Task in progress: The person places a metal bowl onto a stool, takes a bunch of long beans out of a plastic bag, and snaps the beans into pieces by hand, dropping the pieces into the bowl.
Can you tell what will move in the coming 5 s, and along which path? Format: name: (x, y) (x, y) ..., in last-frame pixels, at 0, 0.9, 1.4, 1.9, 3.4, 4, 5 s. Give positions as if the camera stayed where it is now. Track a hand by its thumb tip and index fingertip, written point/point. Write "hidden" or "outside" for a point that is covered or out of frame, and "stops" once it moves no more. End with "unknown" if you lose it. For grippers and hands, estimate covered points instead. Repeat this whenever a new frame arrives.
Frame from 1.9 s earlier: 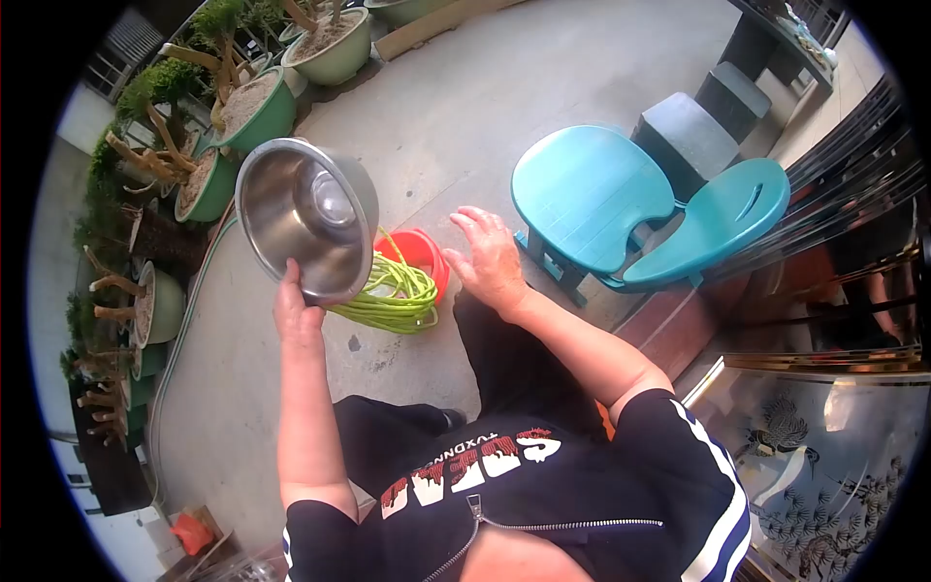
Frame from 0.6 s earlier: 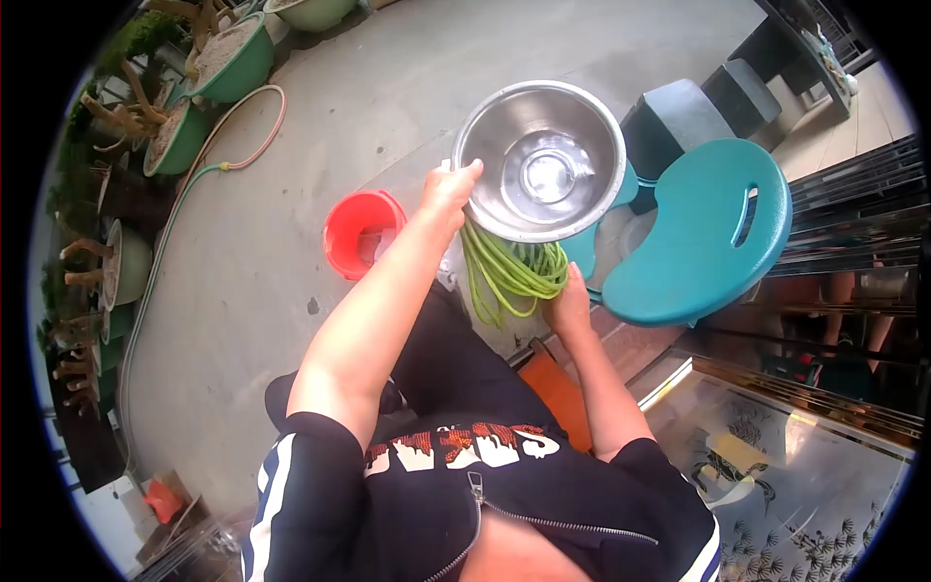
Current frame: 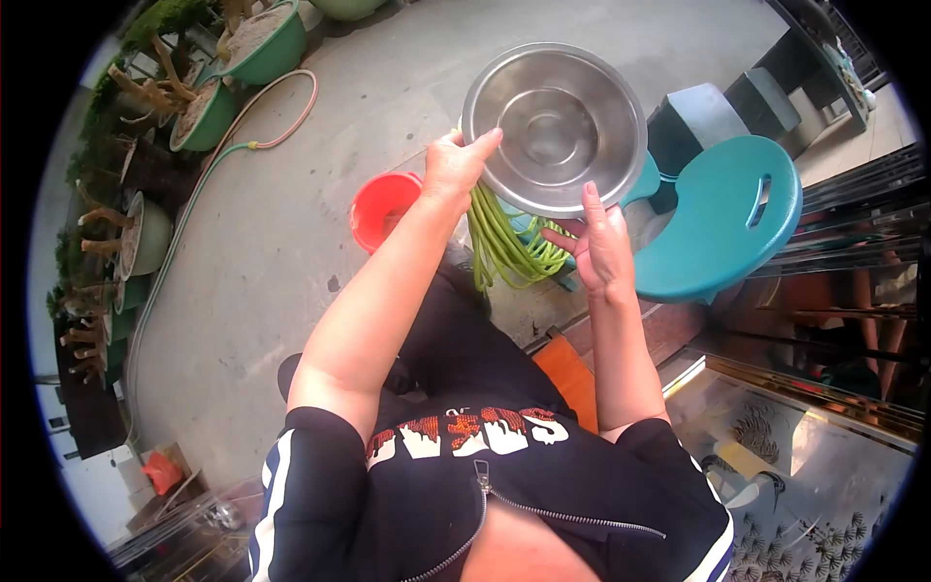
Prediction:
stainless steel bowl: (554, 129) (593, 168) stops
bunch of long green beans: (505, 247) (366, 207) (289, 267) (312, 304) (343, 298) (325, 287) (294, 295)
white plastic bag: (446, 195) (366, 102) (269, 188) (335, 232) hidden hidden hidden
left hand: (497, 133)/(493, 136) (327, 117)/(330, 86) (257, 204)/(251, 178) (306, 260)/(308, 244) (336, 240)/(342, 221) (323, 238)/(331, 210) (273, 243)/(285, 225)
right hand: (589, 185)/(577, 179) (596, 206)/(584, 210) (397, 224)/(405, 194) (351, 214)/(346, 204) (606, 288)/(645, 291) (439, 279)/(426, 258) (429, 255)/(430, 253)

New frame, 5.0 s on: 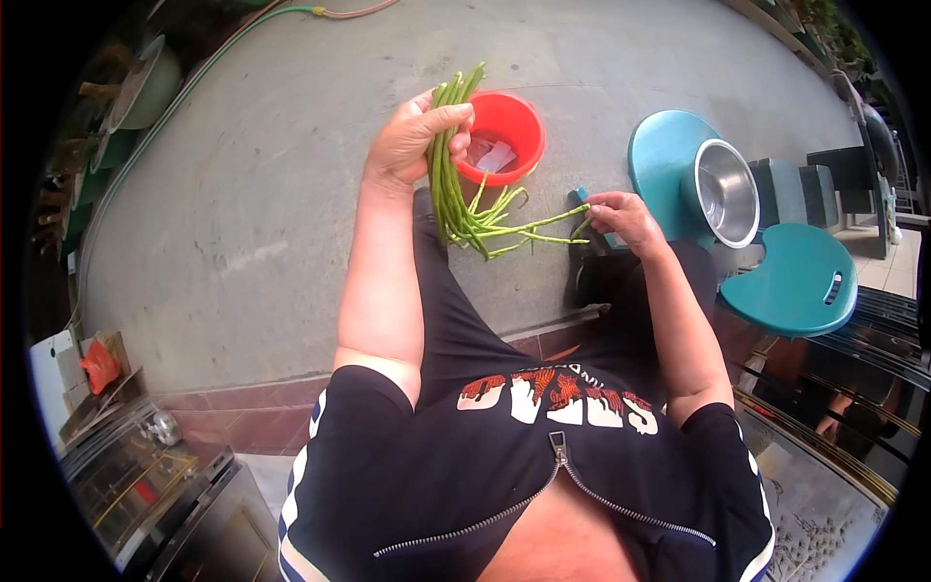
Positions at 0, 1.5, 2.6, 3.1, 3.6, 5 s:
bunch of long green beans: (449, 189) (497, 163) (528, 160) (522, 149) (492, 153) (543, 204)
left hand: (463, 107)/(474, 93) (504, 115)/(502, 118) (556, 136)/(550, 134) (539, 130)/(536, 129) (506, 102)/(503, 102) (590, 159)/(584, 160)
right hand: (592, 207)/(585, 203) (532, 147)/(535, 142) (568, 136)/(567, 130) (549, 133)/(555, 133) (539, 139)/(539, 144) (716, 184)/(714, 178)

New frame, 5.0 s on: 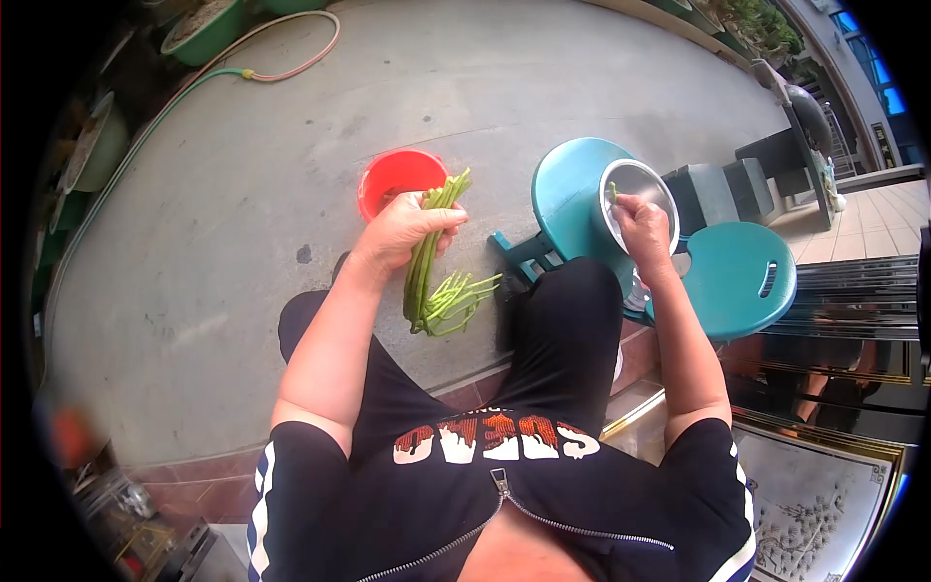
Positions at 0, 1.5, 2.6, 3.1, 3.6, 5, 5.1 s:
bunch of long green beans: (425, 265) (438, 250) (433, 256) (424, 249) (401, 237) stops
left hand: (464, 213)/(461, 214) (473, 208)/(472, 206) (470, 211)/(470, 213) (452, 202)/(451, 205) (411, 178)/(404, 181) (398, 159)/(408, 173) (395, 156)/(408, 172)
right hand: (615, 207)/(613, 201) (481, 221)/(483, 215) (484, 224)/(483, 221) (603, 182)/(601, 180) (568, 183)/(552, 182) (619, 246)/(546, 256) (477, 154)/(454, 175)

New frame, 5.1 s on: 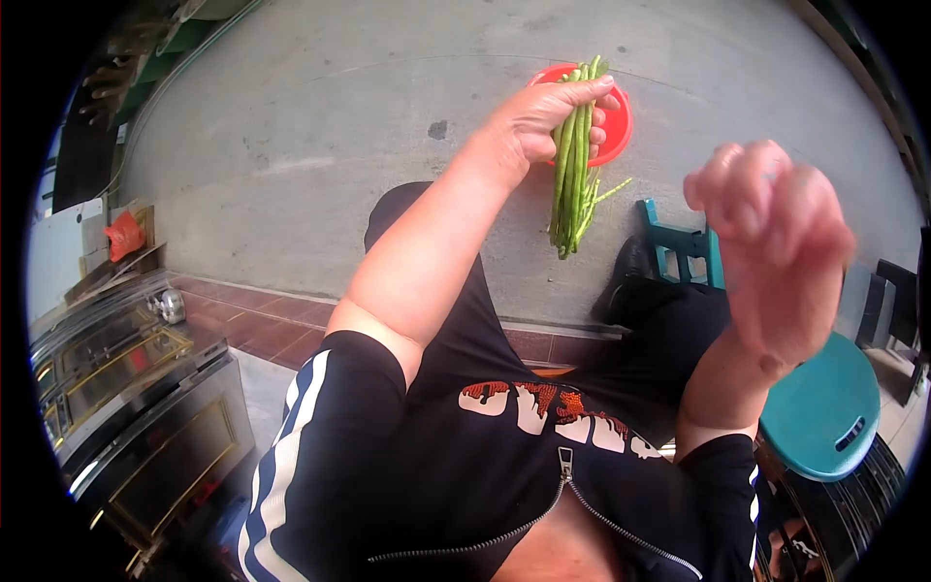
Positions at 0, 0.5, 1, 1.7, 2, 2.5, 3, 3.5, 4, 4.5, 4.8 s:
bunch of long green beans: (573, 167) (591, 138) (611, 137) (562, 143) (568, 165) (575, 131) (582, 148) (566, 143) (576, 137) (567, 132) (568, 137)
left hand: (607, 80)/(613, 106) (579, 51)/(612, 82) (621, 109)/(636, 106) (540, 51)/(549, 65) (573, 72)/(580, 79) (593, 109)/(605, 105) (612, 126)/(617, 129) (596, 127)/(595, 132) (600, 119)/(607, 120) (590, 106)/(596, 110) (598, 110)/(602, 111)
right hand: (815, 224)/(750, 204) (572, 173)/(596, 160) (617, 147)/(620, 141) (607, 166)/(621, 166) (657, 119)/(657, 130) (573, 184)/(605, 164) (671, 120)/(665, 104) (650, 141)/(646, 135) (643, 112)/(626, 116) (638, 106)/(642, 102) (643, 111)/(642, 86)

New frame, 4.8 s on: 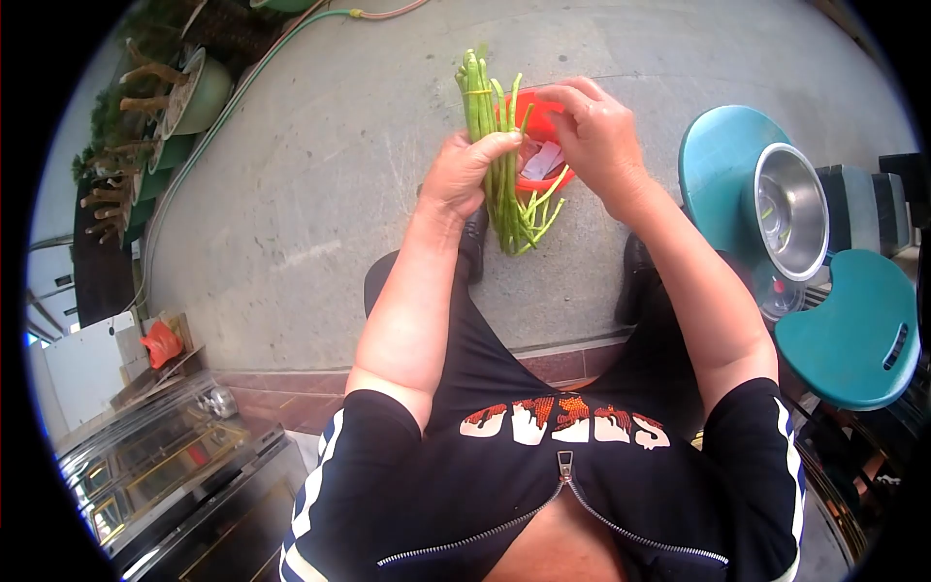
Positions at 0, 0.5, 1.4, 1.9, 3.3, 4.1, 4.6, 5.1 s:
stainless steel bowl: (790, 211) (790, 211) (790, 211) (790, 211) (796, 215) (758, 178) (761, 171) (761, 171)
left hand: (513, 132)/(521, 132) (506, 133)/(512, 131) (525, 166)/(526, 158) (524, 155)/(529, 151) (536, 147)/(539, 145) (513, 149)/(519, 148) (506, 155)/(514, 147) (516, 159)/(522, 144)
right hand: (553, 116)/(542, 94) (554, 147)/(544, 133) (573, 101)/(570, 106) (544, 162)/(537, 149) (753, 159)/(746, 144) (684, 142)/(697, 134) (551, 121)/(543, 119) (553, 127)/(548, 135)

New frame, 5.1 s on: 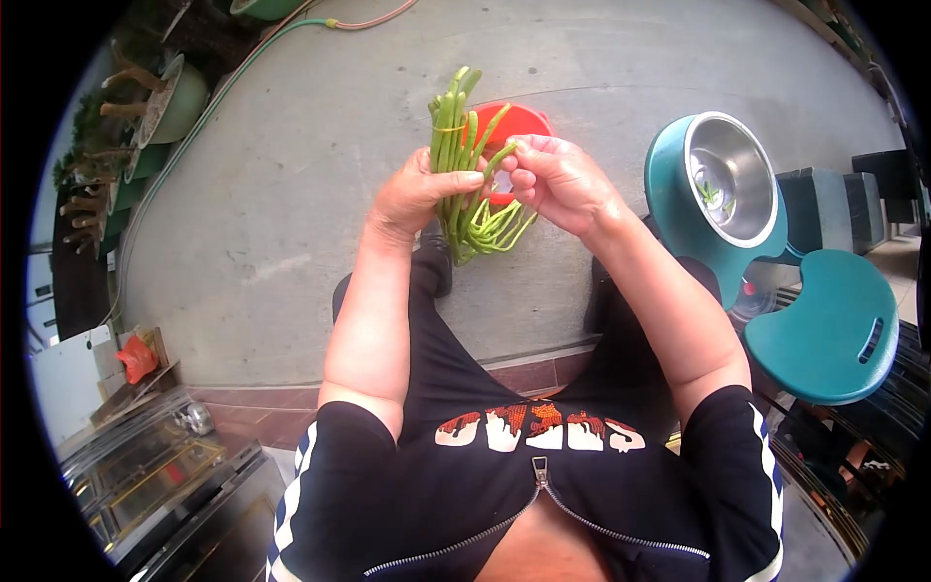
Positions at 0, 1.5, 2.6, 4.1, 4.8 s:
left hand: (479, 175)/(486, 160) (479, 161)/(479, 157) (491, 183)/(492, 174) (490, 189)/(490, 179) (468, 154)/(480, 154)
right hand: (515, 143)/(511, 151) (511, 143)/(513, 131) (533, 164)/(531, 162) (516, 168)/(507, 160) (487, 195)/(479, 182)

